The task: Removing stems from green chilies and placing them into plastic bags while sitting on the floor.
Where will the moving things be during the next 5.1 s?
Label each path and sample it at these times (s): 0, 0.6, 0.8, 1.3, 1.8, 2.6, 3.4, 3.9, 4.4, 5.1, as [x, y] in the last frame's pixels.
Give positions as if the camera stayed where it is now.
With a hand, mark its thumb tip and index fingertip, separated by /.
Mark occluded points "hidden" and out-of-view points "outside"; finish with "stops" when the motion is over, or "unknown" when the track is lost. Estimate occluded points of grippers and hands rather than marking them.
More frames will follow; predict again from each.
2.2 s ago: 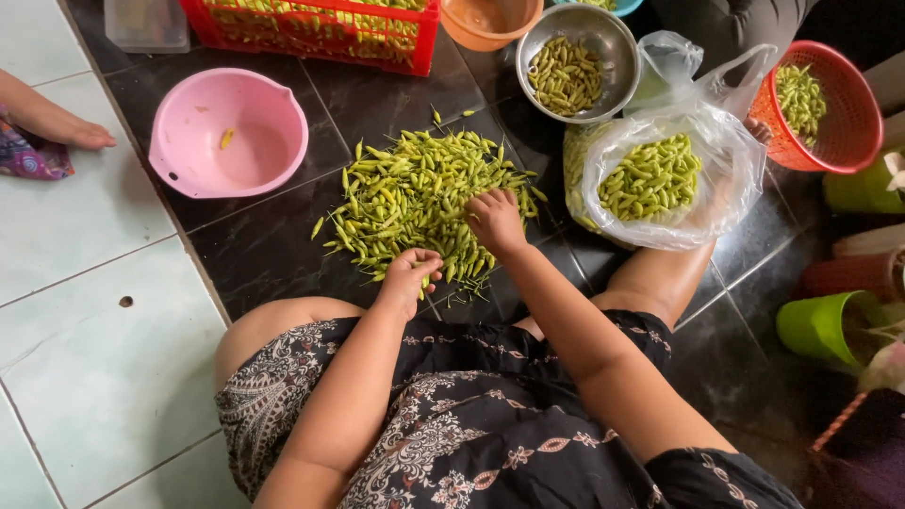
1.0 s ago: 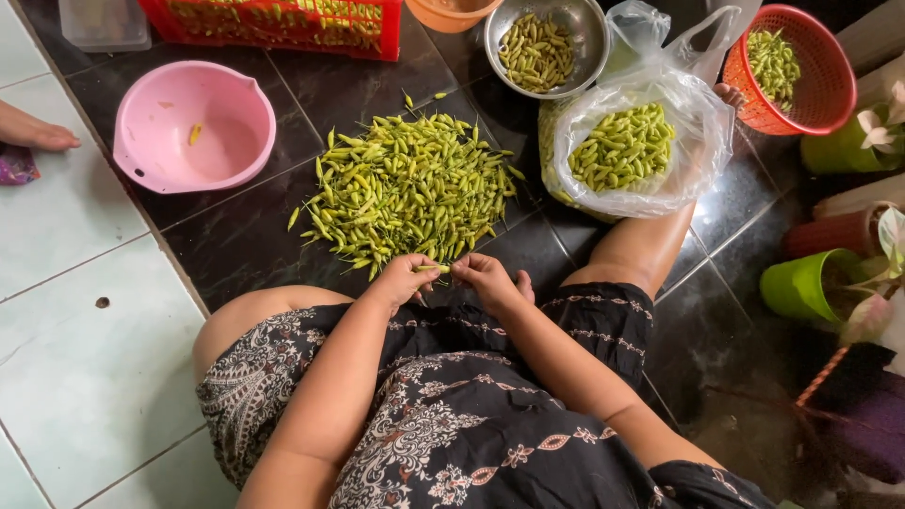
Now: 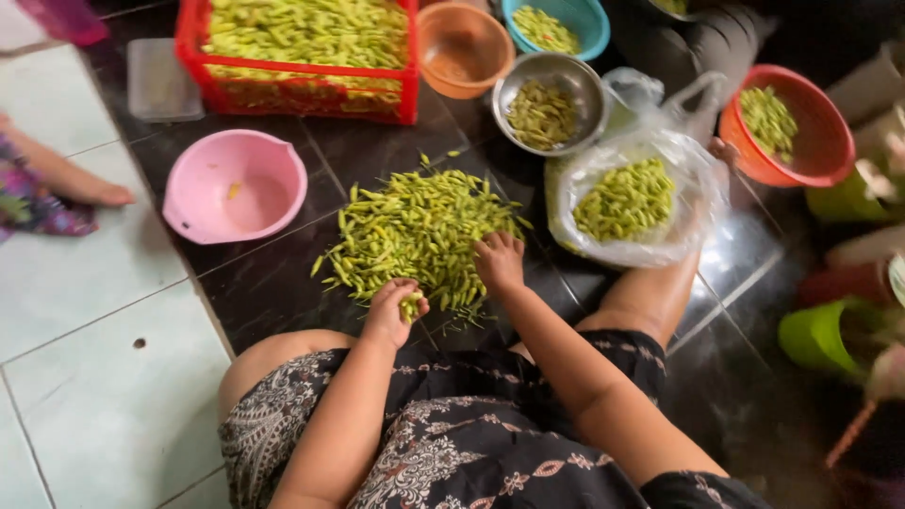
handful of green chilies: [410, 305] [412, 308] [415, 311] [415, 313] [421, 311] [412, 307] [426, 333] [419, 326] [413, 314] [415, 318]
green chili: hidden [480, 244] [473, 251] [431, 292] [425, 293] hidden hidden hidden hidden hidden
left hand: [408, 283]/[410, 281] [420, 288]/[417, 282] [422, 285]/[420, 283] [427, 289]/[423, 289] [430, 290]/[426, 291] [414, 287]/[412, 284] [444, 317]/[440, 317] [436, 305]/[435, 304] [423, 293]/[425, 288] [433, 299]/[432, 291]
right hand: [474, 256]/[473, 249] [470, 238]/[472, 239] [461, 246]/[463, 246] [434, 292]/[440, 290] [437, 290]/[444, 292] [456, 253]/[461, 254] [445, 307]/[455, 316] [461, 308]/[465, 292] [482, 284]/[484, 272] [463, 299]/[463, 299]

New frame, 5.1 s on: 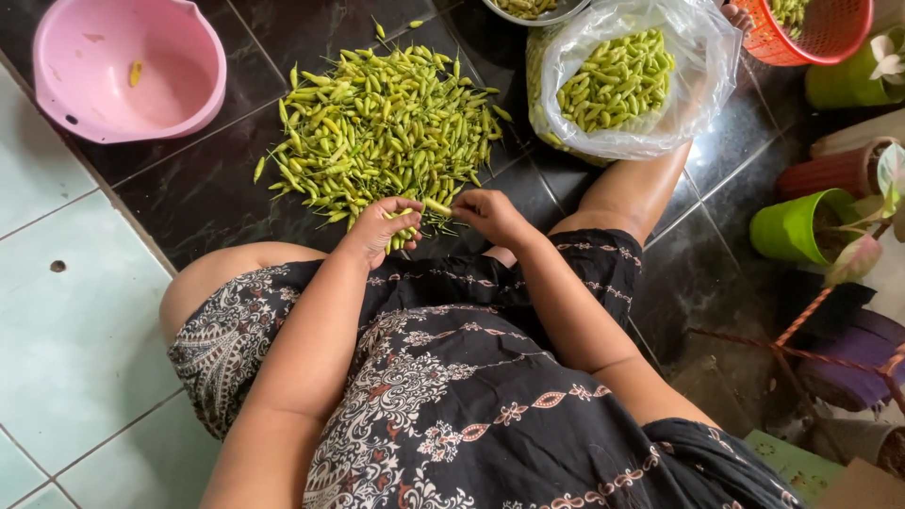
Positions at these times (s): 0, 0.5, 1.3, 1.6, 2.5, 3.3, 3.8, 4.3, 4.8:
handful of green chilies: [402, 235] [401, 235] [379, 218] [386, 223] [404, 238] [393, 230] [399, 231] stops
left hand: [422, 215]/[420, 205] [418, 210]/[413, 213] [378, 191]/[378, 189] [389, 196]/[389, 190] [425, 217]/[420, 217] [406, 205]/[401, 201] [411, 205]/[406, 205] [412, 209]/[408, 208] [417, 211]/[412, 209]
right hand: [455, 215]/[454, 215] [443, 221]/[444, 223] [460, 194]/[461, 190] [453, 196]/[457, 187] [432, 212]/[432, 213] [449, 200]/[452, 200] [456, 205]/[460, 201] [462, 216]/[462, 207] [435, 214]/[437, 209]

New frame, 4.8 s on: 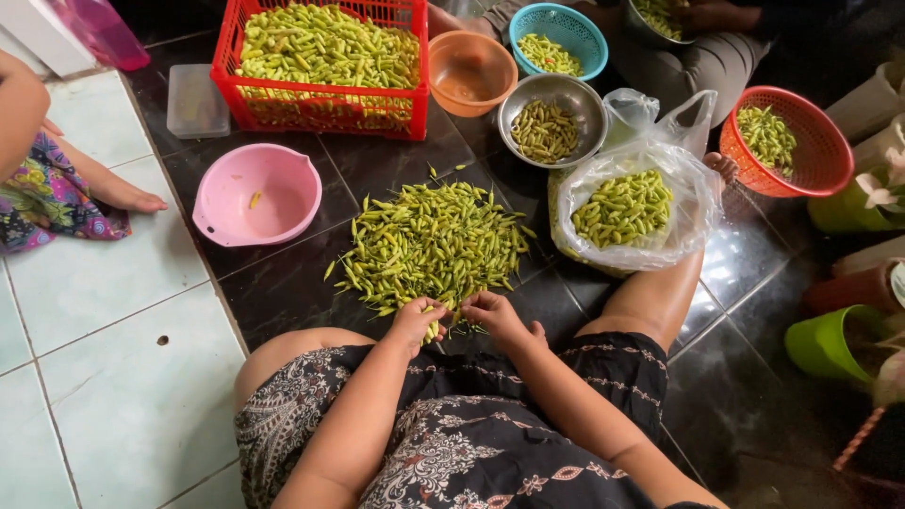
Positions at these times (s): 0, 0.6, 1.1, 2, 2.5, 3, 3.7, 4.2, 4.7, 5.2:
handful of green chilies: hidden hidden hidden hidden [368, 304] [437, 306] [421, 310] [400, 307] [407, 306] [415, 313]
left hand: [445, 307]/[440, 305] [453, 310]/[447, 306] [441, 308]/[434, 304] [427, 191]/[448, 195] [361, 272]/[361, 275] [435, 314]/[433, 306] [422, 316]/[418, 314] [403, 296]/[412, 298] [426, 315]/[423, 308] [432, 321]/[427, 320]
right hand: [460, 309]/[462, 305] [456, 308]/[457, 311] [473, 312]/[472, 294] [481, 289]/[482, 284] [467, 285]/[471, 289] [445, 297]/[448, 296] [457, 295]/[461, 296] [449, 305]/[450, 300] [455, 296]/[455, 292] [432, 306]/[437, 308]

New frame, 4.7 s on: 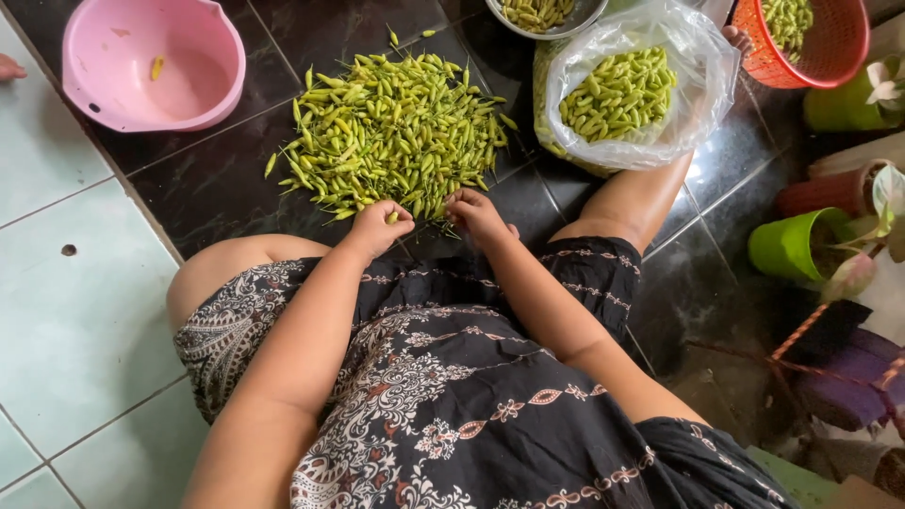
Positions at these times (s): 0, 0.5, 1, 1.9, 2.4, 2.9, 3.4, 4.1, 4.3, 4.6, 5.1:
handful of green chilies: [392, 216] [400, 224] [398, 230] hidden hidden [385, 230] [393, 224] [405, 217] [401, 213] [412, 200] [417, 213]
left hand: [414, 226]/[410, 218] [420, 232]/[413, 231] [416, 236]/[409, 237] [410, 221]/[407, 219] [410, 225]/[409, 228] [397, 211]/[400, 214] [405, 201]/[402, 207] [421, 222]/[418, 220] [417, 218]/[414, 217] [406, 202]/[411, 197] [409, 202]/[411, 199]
right hand: [446, 206]/[446, 202] [421, 217]/[427, 220] [441, 208]/[450, 211] [436, 223]/[439, 218] [416, 226]/[421, 224] [434, 208]/[441, 204] [437, 196]/[444, 198] [436, 222]/[440, 223] [453, 210]/[459, 215] [447, 182]/[456, 175] [458, 176]/[466, 179]

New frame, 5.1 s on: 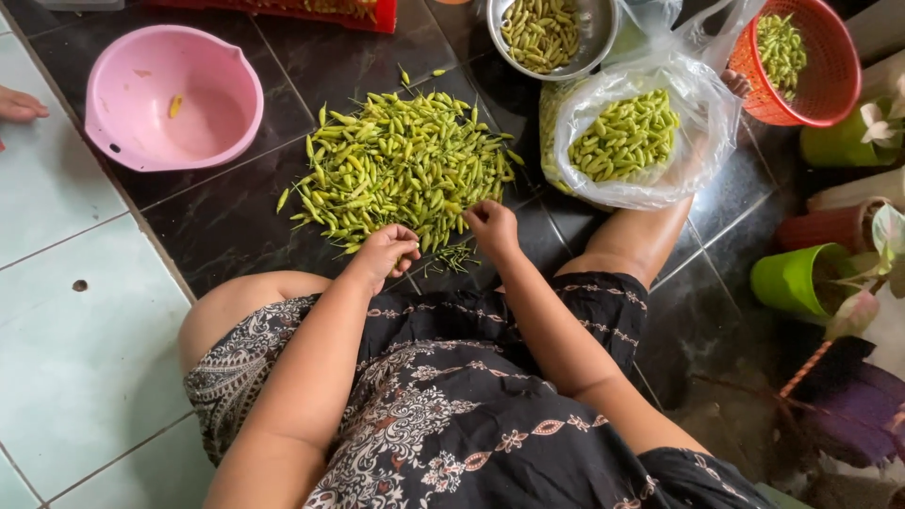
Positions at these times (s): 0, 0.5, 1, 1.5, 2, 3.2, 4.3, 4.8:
handful of green chilies: [422, 253] [426, 265] [402, 260] [400, 260] [412, 270] [408, 270] [408, 276] [407, 257]
left hand: [415, 243]/[416, 240] [424, 263]/[419, 265] [414, 245]/[415, 248] [401, 242]/[412, 244] [431, 258]/[427, 259] [424, 256]/[422, 256] stops
right hand: [463, 216]/[470, 218] [438, 268]/[442, 270] [454, 252]/[462, 240] [453, 231]/[457, 235] [442, 253]/[447, 259] [471, 248]/[476, 246] [431, 259]/[433, 254] [454, 242]/[463, 250]

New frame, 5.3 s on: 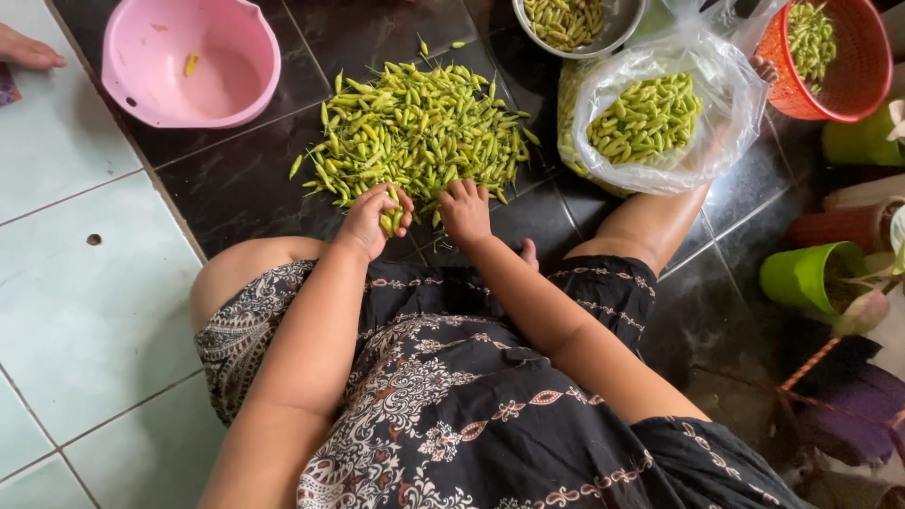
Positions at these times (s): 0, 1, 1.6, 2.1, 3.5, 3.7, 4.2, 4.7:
handful of green chilies: [390, 216] [383, 216] [358, 205] [366, 208] [407, 241] stops
left hand: [396, 198]/[404, 198] [390, 195]/[388, 191] [348, 182]/[351, 179] [360, 180]/[363, 182] [428, 229]/[427, 226] [432, 233]/[430, 230] stops
right hand: [442, 201]/[443, 200] [429, 227]/[436, 218] [386, 232]/[382, 228] [383, 211]/[387, 204] [458, 227]/[458, 226] [455, 229]/[457, 226] [459, 228]/[463, 231] [463, 227]/[464, 227]

